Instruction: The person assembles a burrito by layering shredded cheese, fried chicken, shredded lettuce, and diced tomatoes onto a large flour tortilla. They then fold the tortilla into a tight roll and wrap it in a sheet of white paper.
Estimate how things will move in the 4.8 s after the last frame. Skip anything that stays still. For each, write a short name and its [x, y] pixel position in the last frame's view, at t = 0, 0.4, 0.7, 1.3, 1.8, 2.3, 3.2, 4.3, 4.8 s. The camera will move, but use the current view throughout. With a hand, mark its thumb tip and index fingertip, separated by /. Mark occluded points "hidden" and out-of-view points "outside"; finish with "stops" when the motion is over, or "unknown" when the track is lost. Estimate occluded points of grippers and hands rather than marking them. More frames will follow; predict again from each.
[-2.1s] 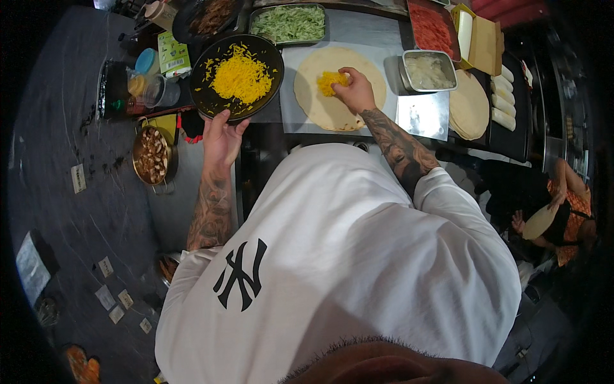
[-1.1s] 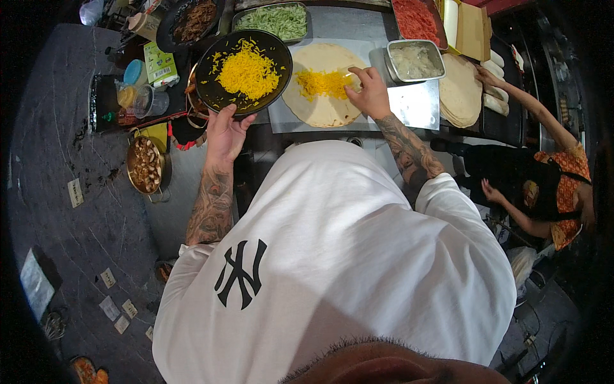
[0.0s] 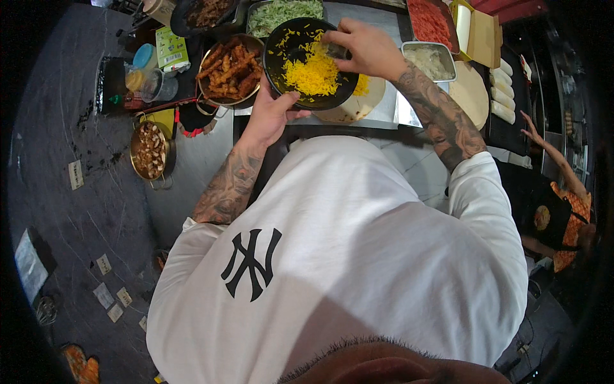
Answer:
black pan of yellow shreds: [311, 63] [321, 57] [326, 55] [272, 53] [249, 60] [257, 61] [301, 62] [376, 21] [376, 21]
small clear plastic scoop cup: [333, 45] [326, 62] [330, 47] [364, 46] [358, 71] [361, 71] [338, 51] hidden hidden
left hand: [295, 92]/[283, 67] [315, 85]/[289, 53] [318, 82]/[301, 55] [257, 82]/[250, 67] [235, 91]/[230, 76] [245, 88]/[239, 72] [285, 88]/[278, 68] [348, 33]/[350, 38] [267, 214]/[265, 210]
right hand: [337, 64]/[324, 42] [318, 70]/[322, 58] [329, 50]/[327, 47] [370, 45]/[368, 42] [352, 75]/[359, 61] [355, 75]/[364, 62] [342, 53]/[349, 38] [447, 118]/[452, 113] [436, 73]/[437, 68]

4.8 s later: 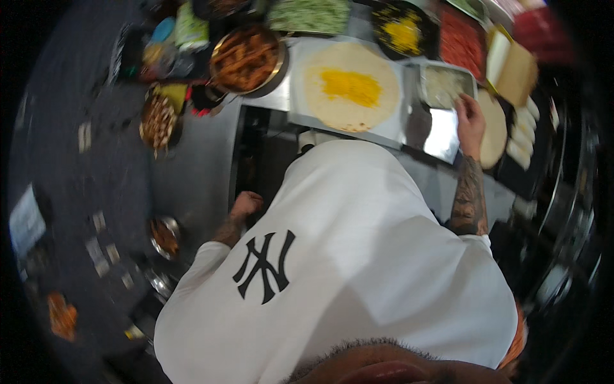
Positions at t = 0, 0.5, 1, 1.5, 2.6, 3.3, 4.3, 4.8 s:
slim fried chicken strip: hidden hidden [251, 53] [305, 49] [359, 93] stops
thick fried chicken strip: hidden hidden [243, 68] [257, 67] [340, 83] stops
small fried chicken strip: hidden hidden hidden hidden hidden hidden [234, 55] [348, 27]
left hand: [258, 201]/[259, 197] [245, 147]/[239, 135] [248, 74]/[239, 58] [260, 77]/[256, 60] [329, 84]/[336, 77] [225, 77]/[221, 75] [236, 64]/[237, 62] [356, 42]/[356, 27]
right hand: [454, 100]/[456, 94] [304, 71]/[301, 60] [262, 64]/[255, 56] [312, 55]/[313, 43] [365, 97]/[362, 90] [371, 95]/[366, 88] [372, 94]/[373, 87] [361, 27]/[364, 15]

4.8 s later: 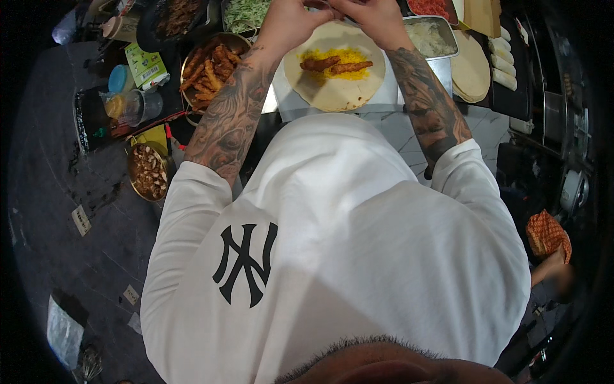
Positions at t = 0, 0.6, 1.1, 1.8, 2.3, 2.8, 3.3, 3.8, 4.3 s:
small fried chicken strip: [321, 5] [346, 60] [341, 63] [340, 59] [352, 60] stops
black pan of shredded meat: [174, 19] [174, 19] [174, 19] [174, 19] [174, 19] [175, 11] [230, 31] [278, 20] [306, 12]
portion of brown shredded meat: hidden hidden hidden hidden hidden hidden [241, 18] outside outside
left hand: [333, 17]/[326, 3] [314, 68]/[317, 58] [311, 67]/[315, 60] [299, 64]/[297, 52] [159, 43]/[164, 44] [170, 43]/[169, 37] [202, 63]/[205, 52] [238, 52]/[242, 41] [257, 40]/[261, 30]
right hand: [333, 2]/outside [354, 61]/[348, 53] [348, 63]/[344, 56] [338, 56]/[334, 49] [227, 2]/outside outside [274, 18]/[235, 22] outside outside

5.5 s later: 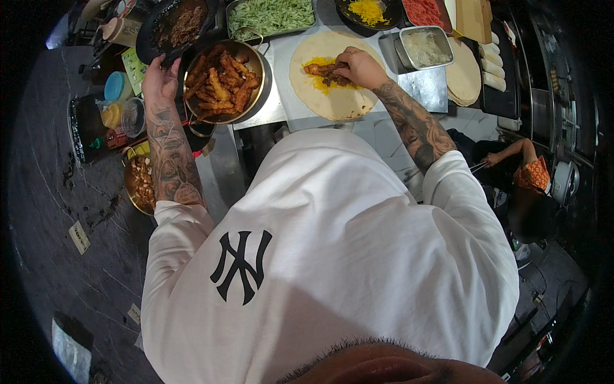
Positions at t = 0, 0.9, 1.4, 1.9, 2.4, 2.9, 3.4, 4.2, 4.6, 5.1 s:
left hand: [159, 56]/[161, 56] [325, 82]/[322, 69] [317, 76]/[318, 66] [312, 80]/[313, 72] [313, 78]/[314, 71] [311, 90]/[308, 80] [313, 85]/[313, 78] [326, 80]/[328, 73] [324, 77]/[326, 69] [314, 84]/[314, 77]
right hand: [336, 74]/[338, 64] [360, 72]/[353, 65] [358, 71]/[350, 61] [342, 69]/[339, 60] [352, 67]/[347, 59] [362, 61]/[353, 52] [348, 73]/[336, 65] [360, 73]/[353, 64] [353, 76]/[344, 67] [362, 72]/[355, 66]

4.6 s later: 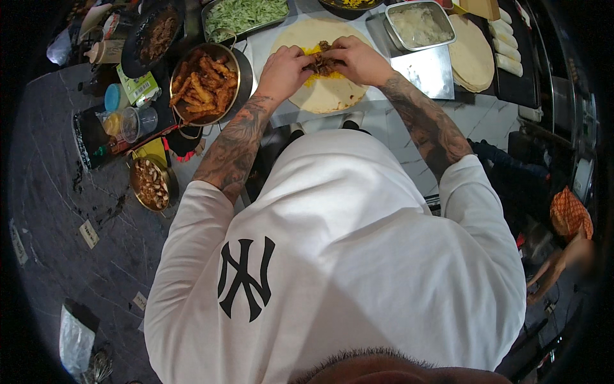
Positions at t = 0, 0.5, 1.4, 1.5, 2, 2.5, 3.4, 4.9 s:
portion of brown shredded meat: [324, 61] [325, 61] [320, 64] [320, 64] [311, 70] [328, 62] [329, 63] [321, 62]
left hand: [306, 68]/[308, 60] [298, 76]/[297, 69] [271, 61]/[268, 52] [269, 64]/[267, 55] [279, 73]/[278, 65] [304, 57]/[303, 52] [311, 59]/[314, 52] [308, 59]/[311, 53]
right hand: [339, 64]/[329, 55] [348, 59]/[342, 53] [324, 44]/[324, 35] [324, 45]/[324, 37] [304, 66]/[301, 60] [322, 41]/[316, 38] [327, 47]/[324, 46] [342, 63]/[336, 58]

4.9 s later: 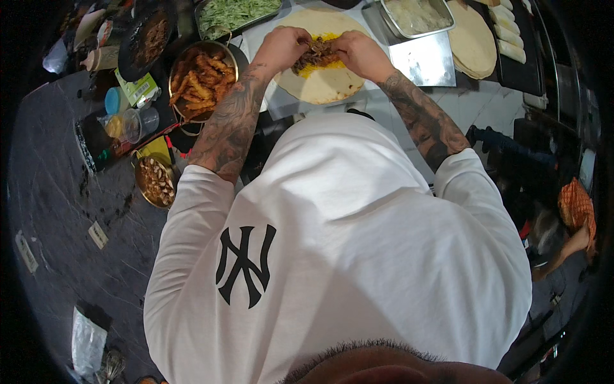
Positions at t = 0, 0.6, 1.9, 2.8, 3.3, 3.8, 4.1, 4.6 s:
left hand: [305, 49]/[309, 43] [206, 99]/[202, 87] [198, 101]/[197, 91] [301, 67]/[298, 61] [265, 34]/[257, 23] [255, 30]/[247, 23] [197, 104]/[192, 96] [186, 114]/[183, 104]
right hand: [341, 53]/[334, 48] [188, 16]/[183, 12] outside [348, 49]/[339, 42] [344, 55]/[337, 47] [286, 14]/[279, 4] [265, 11]/[267, 10] outside

